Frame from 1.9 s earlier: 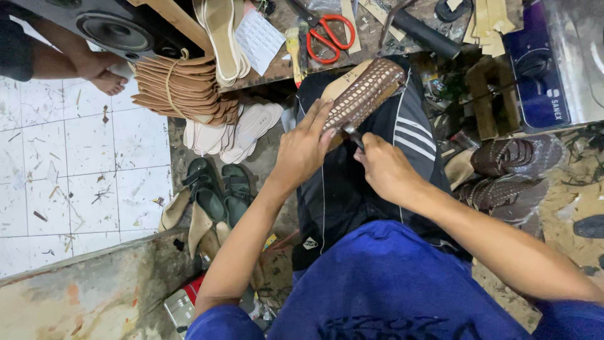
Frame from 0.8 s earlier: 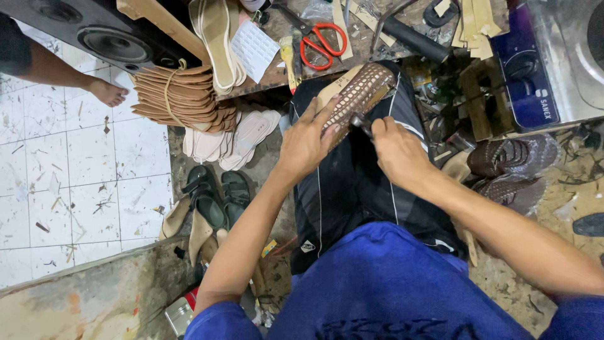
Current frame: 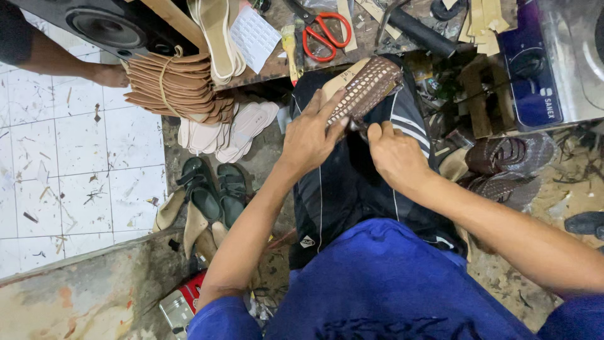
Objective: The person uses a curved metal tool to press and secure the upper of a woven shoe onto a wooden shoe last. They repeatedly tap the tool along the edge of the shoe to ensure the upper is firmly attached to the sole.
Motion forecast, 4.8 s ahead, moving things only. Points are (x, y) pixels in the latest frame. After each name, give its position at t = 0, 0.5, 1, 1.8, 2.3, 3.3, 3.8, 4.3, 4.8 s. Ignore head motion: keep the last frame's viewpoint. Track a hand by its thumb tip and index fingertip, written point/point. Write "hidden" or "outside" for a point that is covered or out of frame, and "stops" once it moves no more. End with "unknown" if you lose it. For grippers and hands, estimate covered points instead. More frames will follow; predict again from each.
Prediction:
brown woven shoe on wooden last: (351, 96) (352, 95) (352, 94) (345, 97) (357, 95) (362, 104) (357, 104) (357, 104) (362, 103)
black metal pincers: (366, 131) (373, 121) (382, 107) (380, 176) (390, 202) stops
curved metal hammer with black handle: (417, 31) (417, 31) (417, 31) (417, 31) (408, 23) (520, 129) (434, 117) (396, 143) (368, 142)
left hand: (343, 121)/(340, 87) (350, 113)/(346, 78) (357, 105)/(352, 69) (373, 87)/(366, 57) (339, 144)/(321, 90) (339, 138)/(335, 99) (339, 138)/(332, 98) (339, 143)/(332, 104) (335, 140)/(333, 111)
right hand: (380, 145)/(380, 136) (390, 133)/(391, 126) (401, 126)/(400, 115) (390, 164)/(392, 153) (416, 46)/(424, 14) (435, 122)/(437, 112) (402, 134)/(405, 121) (385, 153)/(390, 142) (361, 155)/(369, 143)

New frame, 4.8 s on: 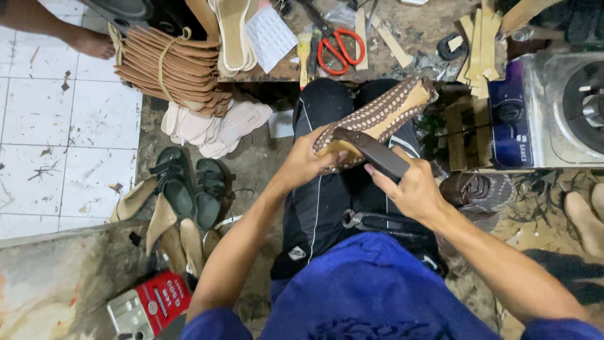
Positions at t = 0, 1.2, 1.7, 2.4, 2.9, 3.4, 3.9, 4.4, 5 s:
brown woven shoe on wooden last: (374, 123) (370, 120) (367, 115) (350, 119) (339, 123) (361, 155) (367, 147) (370, 129) (361, 139)
curved metal hammer with black handle: (381, 161) (432, 142) (431, 49) (429, 61) stops
left hand: (343, 154)/(343, 125) (336, 153)/(336, 115) (308, 125)/(328, 97) (309, 118)/(343, 112) (301, 126)/(364, 127) (322, 136)/(381, 135) (354, 165)/(322, 139) (389, 143)/(392, 86) (395, 146)/(406, 97)
right hand: (374, 173)/(381, 162) (421, 150)/(421, 158) (431, 64)/(446, 50) (379, 157)/(381, 138) (389, 185)/(381, 178) (375, 207)/(405, 180) (380, 177)/(405, 155) (441, 110)/(447, 85) (419, 98)/(397, 100)

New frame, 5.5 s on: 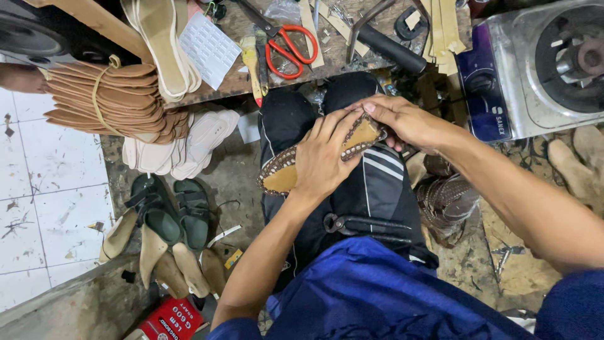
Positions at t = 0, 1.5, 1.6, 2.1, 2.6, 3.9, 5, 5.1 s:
brown woven shoe on wooden last: (326, 151) (318, 154) (319, 153) (316, 149) (318, 148) (317, 148) (322, 125) (319, 124)
curved metal hammer with black handle: (385, 47) (385, 47) (385, 47) (377, 30) (391, 141) (380, 150) (373, 39) (385, 48)
left hand: (362, 153)/(359, 108) (358, 154)/(347, 122) (354, 154)/(342, 118) (350, 151)/(326, 117) (347, 151)/(325, 118) (348, 152)/(324, 118) (283, 108)/(242, 89) (282, 113)/(246, 99)
right hand: (367, 105)/(352, 111) (349, 122)/(345, 114) (349, 117)/(345, 111) (370, 39)/(385, 21) (388, 157)/(395, 145) (376, 167)/(389, 154) (368, 49)/(373, 31) (352, 70)/(351, 54)

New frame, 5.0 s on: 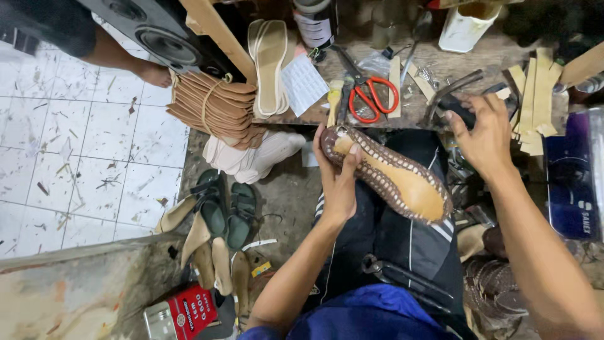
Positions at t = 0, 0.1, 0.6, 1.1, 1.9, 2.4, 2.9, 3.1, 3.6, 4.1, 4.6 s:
brown woven shoe on wooden last: (387, 176) (384, 174) (393, 184) (370, 187) (391, 206) (352, 170) (390, 179) (388, 180) (393, 181) (392, 177) (390, 173)
black metal pincers: (404, 280) (404, 280) (404, 280) (384, 280) (425, 234) (441, 107) (468, 81) (479, 95) stops
curved metal hammer with black handle: (457, 108) (467, 119) stops
left hand: (356, 152)/(324, 127) (353, 156)/(325, 136) (357, 173)/(337, 142) (364, 188)/(340, 150) (390, 219)/(384, 183) (330, 169)/(300, 140) (353, 174)/(330, 151) (358, 173)/(338, 147) (356, 188)/(341, 147) (353, 185)/(344, 145) (349, 181)/(339, 143)
right hand: (449, 117)/(459, 102) (429, 133)/(432, 119) (354, 200)/(362, 192) (379, 288)/(386, 274) (414, 257)/(426, 238) (429, 123)/(439, 112) (453, 87)/(468, 74) (396, 178)/(402, 130) (369, 201)/(373, 146) (368, 199)/(371, 147) (368, 197)/(366, 145)

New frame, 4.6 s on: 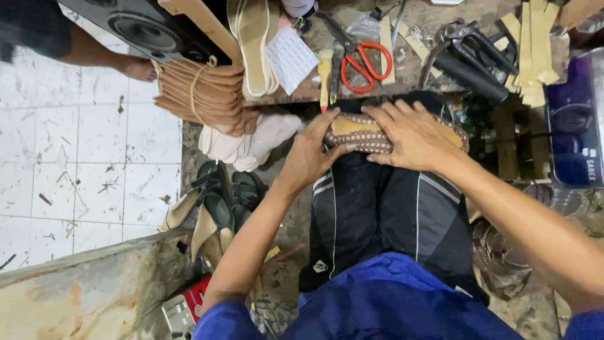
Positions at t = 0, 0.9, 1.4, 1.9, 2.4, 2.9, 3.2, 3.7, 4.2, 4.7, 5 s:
brown woven shoe on wooden last: (392, 135) (392, 141) (394, 142) (394, 144) (397, 150) (398, 145) (399, 145) (397, 146) (400, 145) (408, 148) (408, 151)
curved metal hammer with black handle: (462, 72) (462, 72) (462, 72) (462, 72) (454, 66) (495, 36) (478, 207) (441, 162) (400, 189) (427, 185) (414, 182)
left hand: (351, 148)/(337, 109) (344, 161)/(344, 114) (344, 164)/(350, 116) (343, 167)/(350, 127) (365, 164)/(340, 131) (371, 159)/(343, 129) (372, 160)/(343, 130) (373, 160)/(344, 132) (372, 160)/(346, 131) (373, 161)/(347, 133) (373, 164)/(348, 136)
right hand: (371, 162)/(365, 110) (373, 165)/(366, 115) (374, 166)/(366, 115) (372, 167)/(365, 118) (450, 88)/(466, 56) (480, 65)/(495, 51) (426, 203)/(428, 188) (402, 184)/(405, 170) (389, 194)/(395, 180) (393, 187)/(404, 178) (384, 182)/(392, 174)

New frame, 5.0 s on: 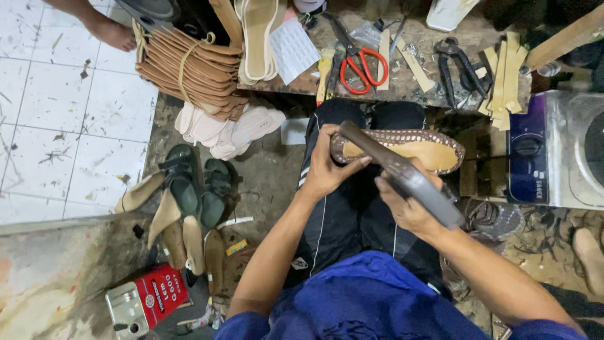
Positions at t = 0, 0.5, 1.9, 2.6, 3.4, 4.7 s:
brown woven shoe on wooden last: (398, 150) (396, 151) (404, 179) (327, 150) (336, 166) (399, 140)
curved metal hammer with black handle: (404, 178) (395, 182) (537, 264) outside (403, 270) (410, 274)
left hand: (364, 160)/(344, 130) (365, 162)/(344, 131) (411, 214)/(403, 146) (265, 131)/(279, 134) (300, 186)/(319, 177) (385, 122)/(388, 94)
right hand: (376, 176)/(383, 169) (383, 188)/(390, 181) (473, 257)/(474, 246) (517, 264)/(498, 237) (410, 239)/(412, 229) (432, 184)/(409, 173)

